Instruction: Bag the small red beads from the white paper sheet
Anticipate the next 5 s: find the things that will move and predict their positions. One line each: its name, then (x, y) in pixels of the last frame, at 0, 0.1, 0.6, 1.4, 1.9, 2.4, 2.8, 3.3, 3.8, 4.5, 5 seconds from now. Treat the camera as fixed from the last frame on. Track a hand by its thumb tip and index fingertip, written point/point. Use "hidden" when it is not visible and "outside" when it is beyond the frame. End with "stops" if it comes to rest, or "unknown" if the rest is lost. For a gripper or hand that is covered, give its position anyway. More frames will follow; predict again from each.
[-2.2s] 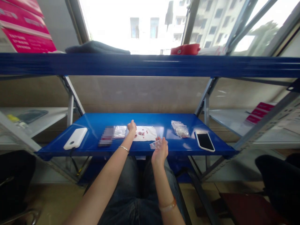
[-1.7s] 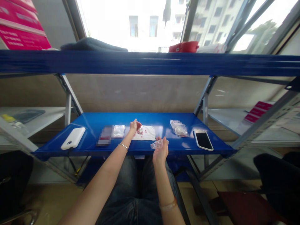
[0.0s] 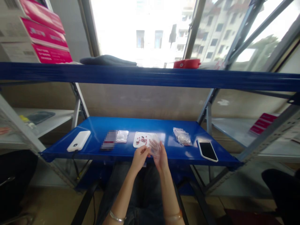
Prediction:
small clear zip bag: (154, 148) (151, 141) (137, 153) (144, 137) (144, 137) (144, 137) (143, 137) (144, 138) (144, 138) (144, 139) (144, 141)
left hand: (151, 147)/(150, 154) (146, 143)/(146, 149) (139, 139)/(138, 137) (141, 146)/(140, 145) (141, 145)/(139, 146) (141, 146)/(139, 145) (141, 147)/(139, 147) (141, 148)/(140, 148) (141, 147)/(140, 148) (143, 149)/(142, 148) (143, 148)/(143, 149)
right hand: (159, 141)/(154, 140) (155, 142)/(151, 142) (144, 153)/(143, 157) (149, 146)/(148, 146) (149, 145)/(148, 147) (148, 146)/(149, 147) (148, 147)/(147, 148) (147, 148)/(146, 148) (150, 146)/(148, 148) (149, 148)/(148, 149) (146, 148)/(145, 149)

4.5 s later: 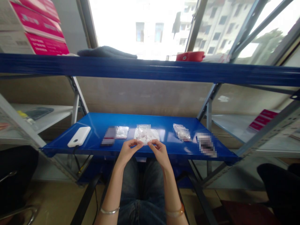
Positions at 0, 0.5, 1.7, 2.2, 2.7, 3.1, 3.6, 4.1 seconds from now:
small clear zip bag: (144, 134) (145, 137) (122, 131) stops
small clear zip bag with red beads: hidden hidden hidden hidden hidden (183, 134) (181, 132) (161, 126)
left hand: (143, 144)/(142, 144) (144, 144)/(143, 144) (121, 135)/(116, 127) (121, 136)/(121, 131) (126, 138)/(125, 133) (125, 138)/(124, 133) (124, 138)/(123, 133) (139, 130)/(136, 125)
right hand: (149, 143)/(148, 144) (147, 144)/(145, 145) (209, 138)/(207, 134) (210, 145)/(206, 141) unknown

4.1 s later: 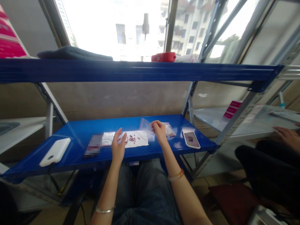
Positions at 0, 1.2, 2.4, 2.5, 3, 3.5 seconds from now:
small clear zip bag with red beads: (147, 127) (132, 147) (132, 149) stops
left hand: (124, 135)/(121, 129) (134, 145)/(131, 137) (131, 146)/(132, 147) (130, 146)/(131, 147) (129, 147)/(133, 146) (131, 149)/(132, 140)
right hand: (155, 125)/(151, 125) (134, 142)/(133, 148) (133, 145)/(135, 151) (134, 146)/(136, 152) (134, 147)/(133, 152) (134, 143)/(134, 146)

